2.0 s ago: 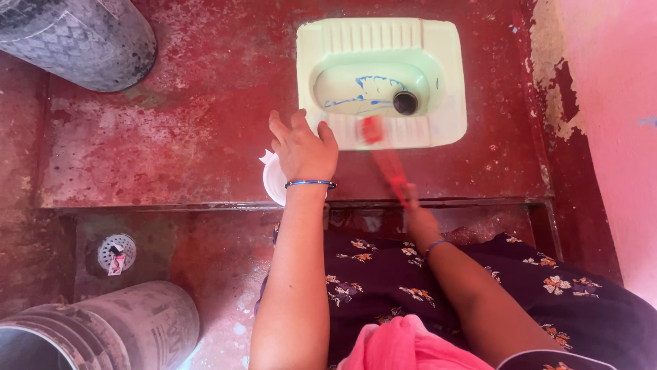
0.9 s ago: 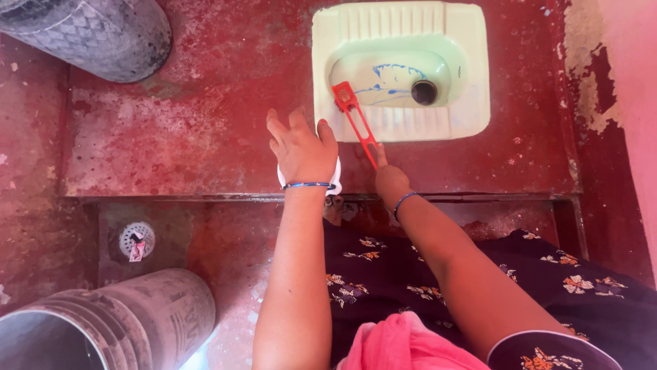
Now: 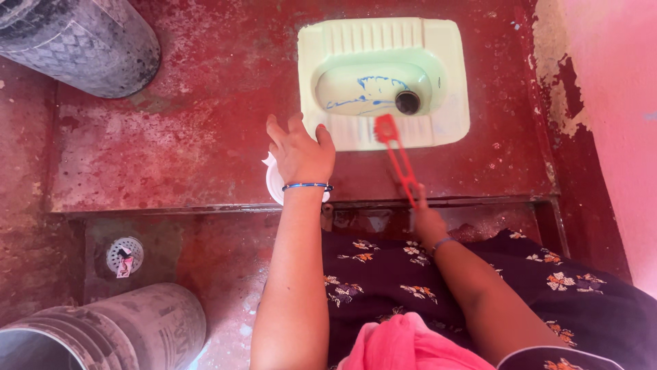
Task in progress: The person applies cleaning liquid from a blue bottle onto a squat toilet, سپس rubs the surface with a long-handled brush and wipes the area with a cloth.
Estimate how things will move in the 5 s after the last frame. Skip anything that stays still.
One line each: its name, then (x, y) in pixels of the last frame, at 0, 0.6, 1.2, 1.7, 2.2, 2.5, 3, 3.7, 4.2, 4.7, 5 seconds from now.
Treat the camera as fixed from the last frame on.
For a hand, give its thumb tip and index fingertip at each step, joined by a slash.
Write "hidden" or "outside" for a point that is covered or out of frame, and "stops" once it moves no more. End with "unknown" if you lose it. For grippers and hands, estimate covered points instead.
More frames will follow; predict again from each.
red long-handled toilet brush: (404, 173) (344, 163) (456, 181) (362, 172) (442, 175) (370, 166) (396, 193) (403, 199) (398, 161) (422, 157) (420, 176)
left hand: (320, 129)/(297, 114) (325, 125)/(300, 111) (327, 127)/(303, 110) (330, 127)/(306, 111) (328, 124)/(303, 109) (328, 125)/(303, 109) (329, 126)/(304, 110) (338, 126)/(314, 111) stops
right hand: (418, 216)/(424, 183) (367, 212)/(371, 174) (436, 226)/(461, 196) (393, 207)/(387, 176) (429, 224)/(456, 193) (390, 211)/(393, 177) (414, 238)/(417, 210) (419, 242)/(423, 213) (411, 209)/(417, 175) (431, 204)/(441, 169) (431, 226)/(440, 192)

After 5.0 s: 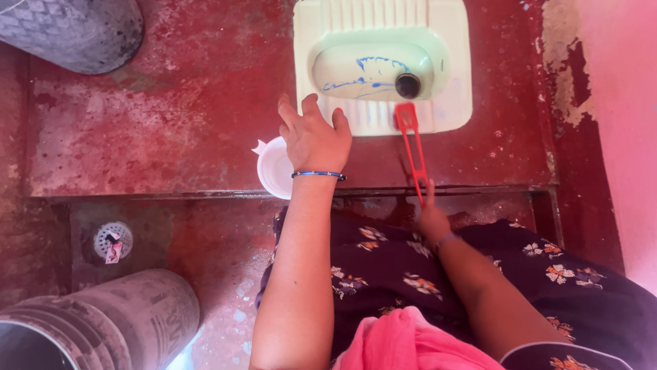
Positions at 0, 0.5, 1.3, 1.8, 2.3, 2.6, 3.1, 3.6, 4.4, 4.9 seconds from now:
red long-handled toilet brush: (417, 164) (422, 136) (419, 145) (395, 158) (395, 179) (381, 142) (386, 178) (362, 157) (355, 165) (356, 160)
left hand: (338, 114)/(312, 97) (337, 115)/(310, 98) (340, 117)/(314, 100) (336, 117)/(311, 101) (331, 116)/(305, 99) (331, 117)/(305, 100) (328, 118)/(302, 101) (324, 117)/(297, 102) (322, 117)/(295, 105) (328, 118)/(302, 101)
right hand: (426, 215)/(436, 181) (426, 188)/(442, 150) (406, 195)/(434, 160) (404, 207)/(416, 174) (405, 221)/(415, 193) (389, 197)/(402, 156) (401, 224)/(406, 189) (382, 206)/(386, 170) (380, 209)/(381, 175) (384, 204)/(380, 164)

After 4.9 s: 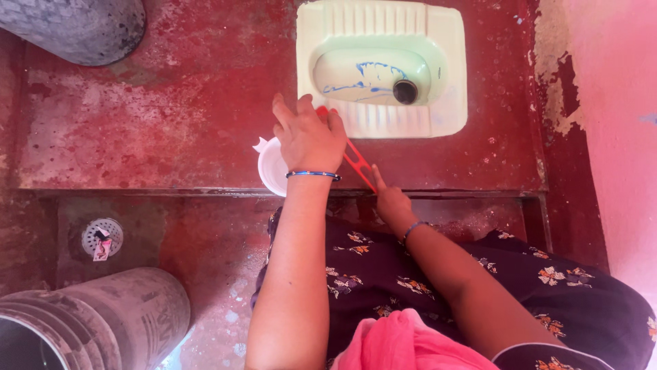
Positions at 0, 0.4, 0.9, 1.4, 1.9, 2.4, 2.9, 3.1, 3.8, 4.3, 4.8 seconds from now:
red long-handled toilet brush: (355, 159) (394, 167) (389, 164) (376, 133) (376, 168) (393, 161) (396, 136) (399, 157) (409, 148) (420, 156) (420, 191)
left hand: (332, 115)/(306, 97) (337, 114)/(312, 96) (335, 116)/(310, 98) (335, 117)/(310, 99) (340, 115)/(314, 97) (342, 116)/(317, 98) (345, 118)/(320, 100) (347, 119)/(322, 100) (347, 120)/(321, 100) (347, 121)/(321, 101) (355, 120)/(331, 100)
right hand: (381, 203)/(378, 164) (401, 217)/(415, 184) (407, 214)/(410, 179) (384, 183)/(395, 146) (393, 219)/(397, 183) (407, 208)/(414, 177) (404, 187)/(414, 151) (407, 204)/(419, 173) (417, 201)/(429, 163) (420, 204)/(436, 175) (414, 236)/(436, 208)

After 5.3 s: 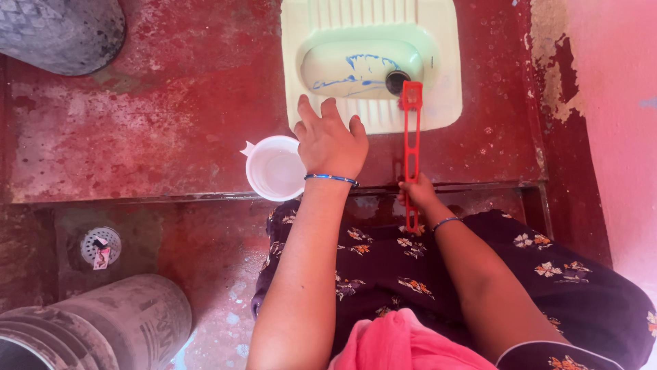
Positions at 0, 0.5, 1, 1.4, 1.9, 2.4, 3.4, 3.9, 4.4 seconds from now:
red long-handled toilet brush: (412, 149) (423, 159) (431, 177) (422, 139) (400, 174) (399, 168) (386, 172) (382, 163) (361, 142)
left hand: (354, 123)/(330, 102) (352, 122)/(327, 105) (350, 123)/(325, 107) (346, 125)/(321, 109) (346, 125)/(321, 109) (344, 123)/(319, 108) (338, 123)/(313, 110) (337, 122)/(310, 107) (332, 121)/(307, 108)
right hand: (401, 183)/(408, 179) (413, 190)/(423, 190) (422, 209)/(434, 208) (415, 171)/(425, 171) (396, 206)/(406, 204) (392, 201)/(403, 197) (388, 204)/(400, 197) (386, 198)/(398, 189) (365, 176)/(380, 167)

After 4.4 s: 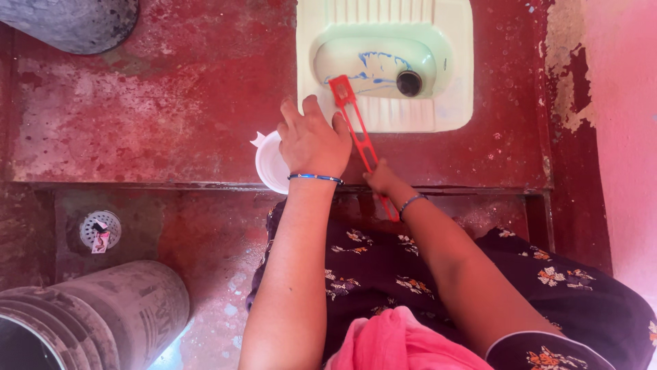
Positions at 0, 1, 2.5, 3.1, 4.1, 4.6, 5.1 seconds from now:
red long-handled toilet brush: (362, 140) (361, 142) (414, 154) (396, 141) (415, 123) (420, 95) (419, 114)
left hand: (338, 118)/(312, 103) (338, 120)/(312, 107) (345, 126)/(321, 112) (358, 131)/(334, 114) (434, 193)/(422, 177) (437, 173)/(429, 153) (436, 175)/(434, 154)
right hand: (364, 174)/(380, 166) (375, 176)/(386, 167) (408, 186)/(422, 185) (387, 170)/(400, 170) (415, 147)/(416, 152) (432, 126)/(434, 112) (423, 146)/(435, 130)

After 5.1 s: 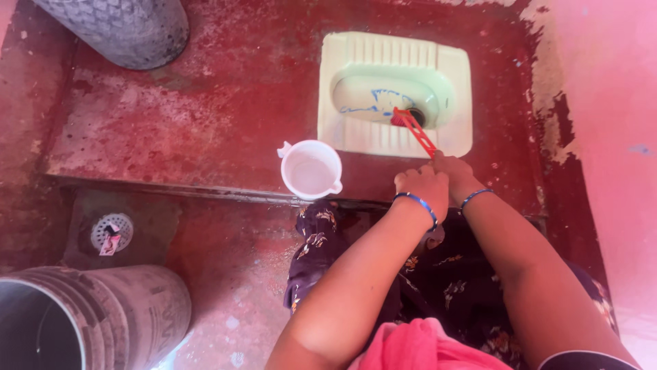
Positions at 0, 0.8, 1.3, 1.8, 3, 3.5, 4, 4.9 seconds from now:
red long-handled toilet brush: (425, 142) (393, 120) (432, 124) (390, 127) (402, 122) (386, 135) (368, 130) (369, 126)
left hand: (438, 199)/(436, 179) (399, 229)/(389, 208) (396, 210)/(384, 194) (393, 211)/(382, 195) (396, 213)/(386, 197) (390, 212)/(379, 195) stops
right hand: (429, 172)/(441, 157) (392, 152)/(392, 144) (426, 147)/(423, 128) (404, 150)/(399, 135) (403, 146)/(402, 137) (389, 155)/(383, 140) (380, 149)/(379, 143) (388, 150)/(373, 132)

